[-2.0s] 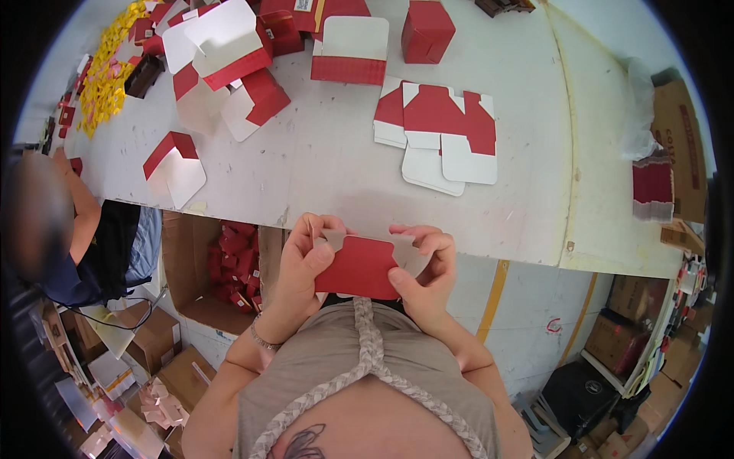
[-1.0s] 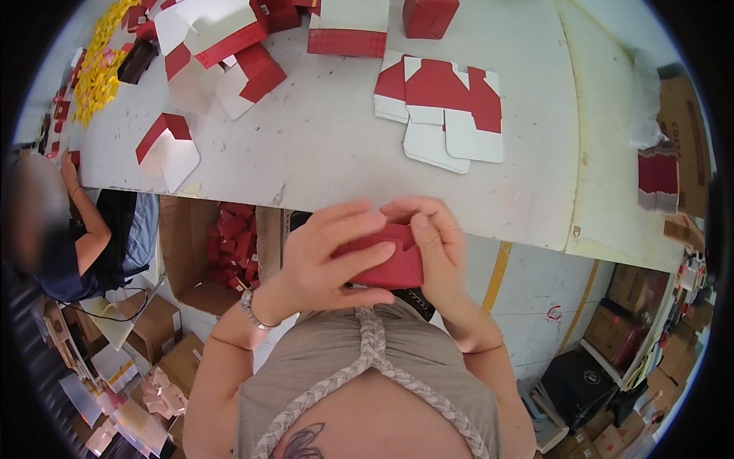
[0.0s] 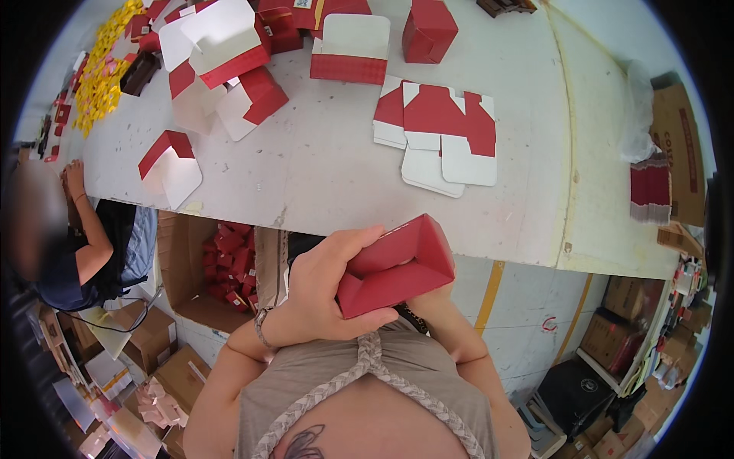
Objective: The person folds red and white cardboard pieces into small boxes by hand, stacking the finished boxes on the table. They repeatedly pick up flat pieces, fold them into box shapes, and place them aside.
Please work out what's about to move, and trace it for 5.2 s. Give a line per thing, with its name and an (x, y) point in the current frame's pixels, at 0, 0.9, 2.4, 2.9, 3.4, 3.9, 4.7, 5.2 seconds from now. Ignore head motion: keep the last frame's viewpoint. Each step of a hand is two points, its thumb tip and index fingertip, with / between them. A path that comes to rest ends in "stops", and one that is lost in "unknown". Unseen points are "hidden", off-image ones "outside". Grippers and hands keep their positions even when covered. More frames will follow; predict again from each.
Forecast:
red and white cardboard box: (450, 129) (465, 137) (364, 294) (382, 270) (387, 260) (396, 246) outside (361, 44)
red and white cardboard box: (390, 114) (390, 114) (390, 114) (390, 114) (390, 114) (390, 114) (407, 183) (386, 218)
left hand: (395, 313)/(379, 224) (388, 165)/(347, 108) (344, 287)/(352, 294) (384, 289)/(385, 263) (394, 307)/(392, 272) (390, 292)/(381, 215) (380, 169)/(362, 126) (351, 224)/(341, 175)
right hand: (384, 261)/(395, 231) (478, 156)/(514, 123) (377, 280)/(377, 272) (404, 235)/(391, 220) (382, 274)/(379, 252) (371, 248)/(383, 221) (442, 168)/(453, 143) (390, 235)/(441, 179)

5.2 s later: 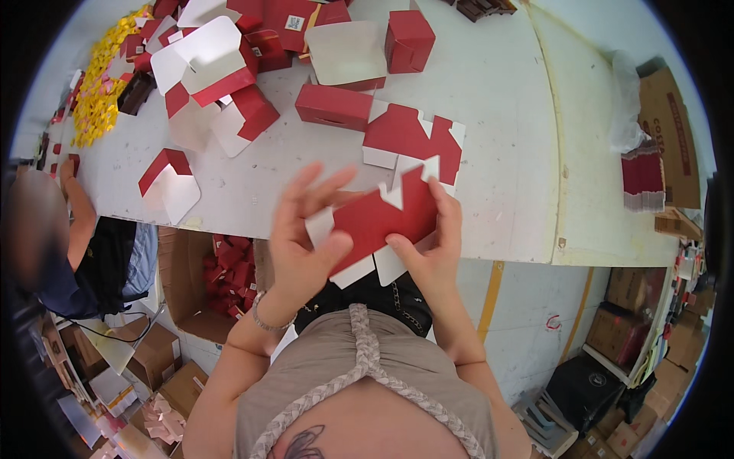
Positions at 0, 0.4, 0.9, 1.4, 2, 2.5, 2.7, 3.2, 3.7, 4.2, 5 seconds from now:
red and white cardboard box: (376, 224) (354, 241) (343, 261) (353, 299) (366, 273) (379, 269) (377, 263) (383, 277) (277, 42) hidden hidden
red and white cardboard box: (413, 140) (413, 140) (413, 140) (413, 140) (413, 140) (413, 140) (413, 140) (413, 140) (413, 140) (399, 231) (368, 281)
left hand: (342, 231)/(331, 184) (328, 251)/(338, 218) (322, 270)/(303, 240) (333, 271)/(336, 268) (370, 291)/(363, 263) (382, 320)/(365, 283) (384, 302)/(365, 252) (383, 314)/(366, 219) (304, 108)/(219, 53) (348, 241)/(344, 217) (334, 285)/(315, 259)
right hand: (382, 240)/(428, 184) (361, 254)/(398, 229) (365, 265)/(388, 253) (371, 278)/(359, 268) (388, 271)/(376, 231) (369, 283)/(366, 259) (366, 271)/(371, 249) (356, 290)/(360, 252) (394, 206)/(411, 188) (429, 267)/(426, 244) (375, 284)/(405, 262)

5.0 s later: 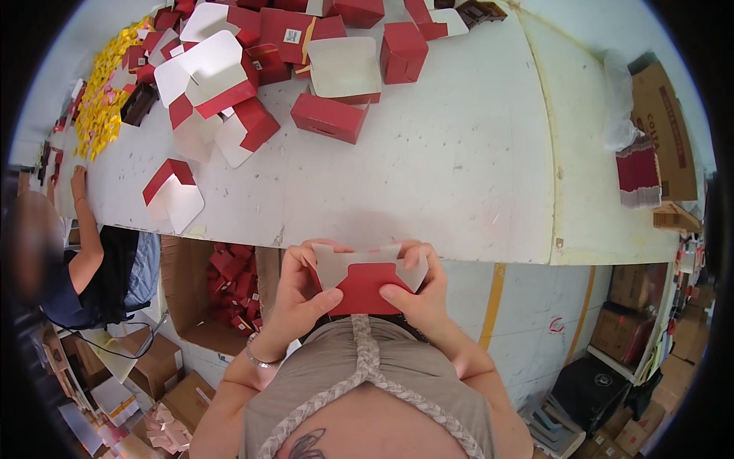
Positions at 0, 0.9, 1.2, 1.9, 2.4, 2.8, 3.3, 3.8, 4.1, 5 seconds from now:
red and white cardboard box: (367, 282) (346, 283) (354, 308) (351, 304) (350, 267) (371, 282) (380, 248) (359, 143) (330, 112) (346, 113)
stack of brown plastic trays: (139, 103) (139, 103) (139, 103) (139, 103) (139, 103) (139, 103) (139, 103) (131, 106) (145, 103) (423, 172)
left hand: (335, 290)/(317, 264) (311, 282)/(308, 242) (330, 278)/(340, 269) (347, 290)/(345, 274) (351, 274)/(342, 250) (380, 320)/(372, 288) (375, 281)/(366, 246) (141, 117)/(121, 103) (151, 121)/(134, 103) (430, 171)/(422, 124)
right hand: (375, 288)/(404, 266) (376, 277)/(391, 258) (385, 282)/(387, 282) (371, 279)/(356, 253) (356, 308)/(362, 285) (367, 296)/(363, 279) (374, 250)/(376, 229) (376, 160)/(365, 150) (346, 126)/(329, 113) (452, 188)/(455, 185)

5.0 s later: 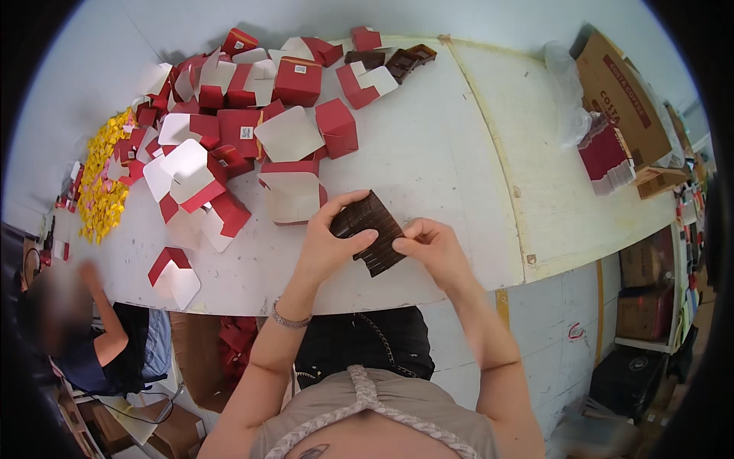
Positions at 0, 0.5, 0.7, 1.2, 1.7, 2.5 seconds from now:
stack of brown plastic trays: (370, 232) (380, 224) (379, 221) (404, 215) (398, 197) (383, 191)
brown plastic tray: hidden hidden (440, 185) (438, 156) stops
brown plastic tray: hidden hidden hidden hidden (464, 152) (480, 107)
brown plastic tray: hidden hidden hidden hidden (423, 192) (445, 154)
left hand: (372, 231)/(360, 190) (385, 226)/(384, 186) (385, 220)/(383, 180) (408, 212)/(405, 176) (400, 189)/(396, 161) (394, 185)/(386, 153)
right hand: (399, 240)/(403, 235) (399, 239)/(403, 234) (429, 205)/(436, 200) (425, 219)/(431, 220) (456, 177)/(462, 174) (434, 187)/(437, 185)

